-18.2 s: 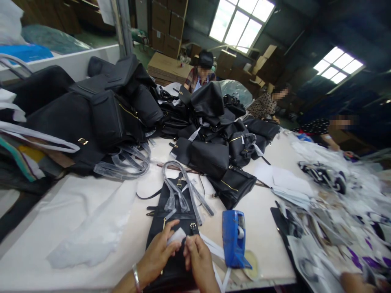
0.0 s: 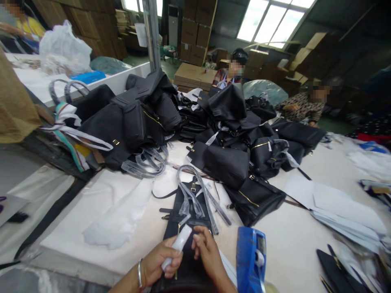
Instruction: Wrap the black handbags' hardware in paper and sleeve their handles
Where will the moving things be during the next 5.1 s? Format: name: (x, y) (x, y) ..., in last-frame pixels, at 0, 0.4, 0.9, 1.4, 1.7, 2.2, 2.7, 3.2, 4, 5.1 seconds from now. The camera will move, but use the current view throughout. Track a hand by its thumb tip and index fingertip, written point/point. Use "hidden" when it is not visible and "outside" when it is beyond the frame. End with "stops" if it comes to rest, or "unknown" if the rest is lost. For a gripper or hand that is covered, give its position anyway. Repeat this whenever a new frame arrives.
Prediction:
black handbag with gold zipper and sleeved handles: (189, 241) (193, 242) (189, 255) (195, 252) (195, 244) (194, 232) (194, 222) (193, 225) (195, 245) (197, 251)
white wrapping paper: (178, 246) (177, 242) (170, 243) (163, 242) (159, 242) stops
white wrapping paper: hidden hidden hidden hidden hidden hidden hidden (227, 201) (216, 242) (222, 249)
left hand: (180, 257)/(188, 244) (181, 255)/(184, 238) (177, 251)/(178, 240) (180, 252)/(178, 230) (218, 254)/(219, 255) unknown
right hand: (195, 237)/(193, 233) (177, 238)/(181, 227) (208, 247)/(210, 239) (217, 261)/(215, 255) (216, 264)/(213, 265) (238, 209)/(234, 201) (233, 202)/(226, 197) (235, 198)/(234, 197) (231, 258)/(224, 243) (234, 250)/(226, 235)

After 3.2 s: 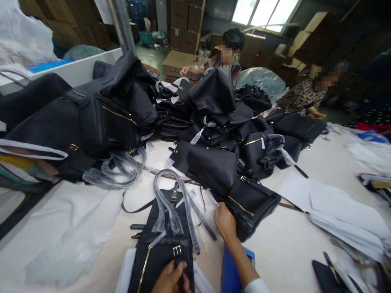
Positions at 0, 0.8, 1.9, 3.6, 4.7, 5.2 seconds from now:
black handbag with gold zipper and sleeved handles: (162, 252) outside outside outside outside outside
white wrapping paper: (211, 213) (186, 283) outside outside outside outside
left hand: (183, 262)/(187, 267) (182, 288)/(188, 280) outside/(188, 267) outside outside/(217, 292) outside/(218, 292)
right hand: (220, 210)/(220, 208) outside/(198, 282) outside/(197, 276) outside outside (228, 290)/outside

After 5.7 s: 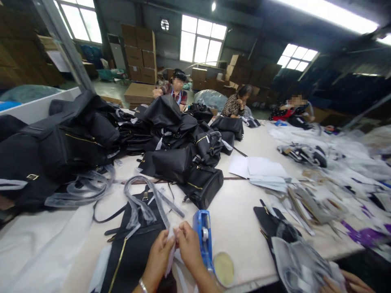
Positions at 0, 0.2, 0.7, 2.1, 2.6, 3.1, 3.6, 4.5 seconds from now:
black handbag with gold zipper and sleeved handles: (136, 254) (136, 256) (134, 259) (134, 259) (135, 259) (132, 259) (132, 264) (131, 260)
white wrapping paper: (171, 247) (173, 250) (167, 253) (165, 252) (165, 252) (166, 251) (164, 254) (168, 247)
left hand: (175, 236)/(176, 231) (177, 240)/(178, 241) (172, 242)/(173, 242) (169, 241)/(171, 242) (169, 241)/(171, 242) (171, 242)/(172, 243) (169, 242)/(171, 245) (173, 245)/(177, 243)

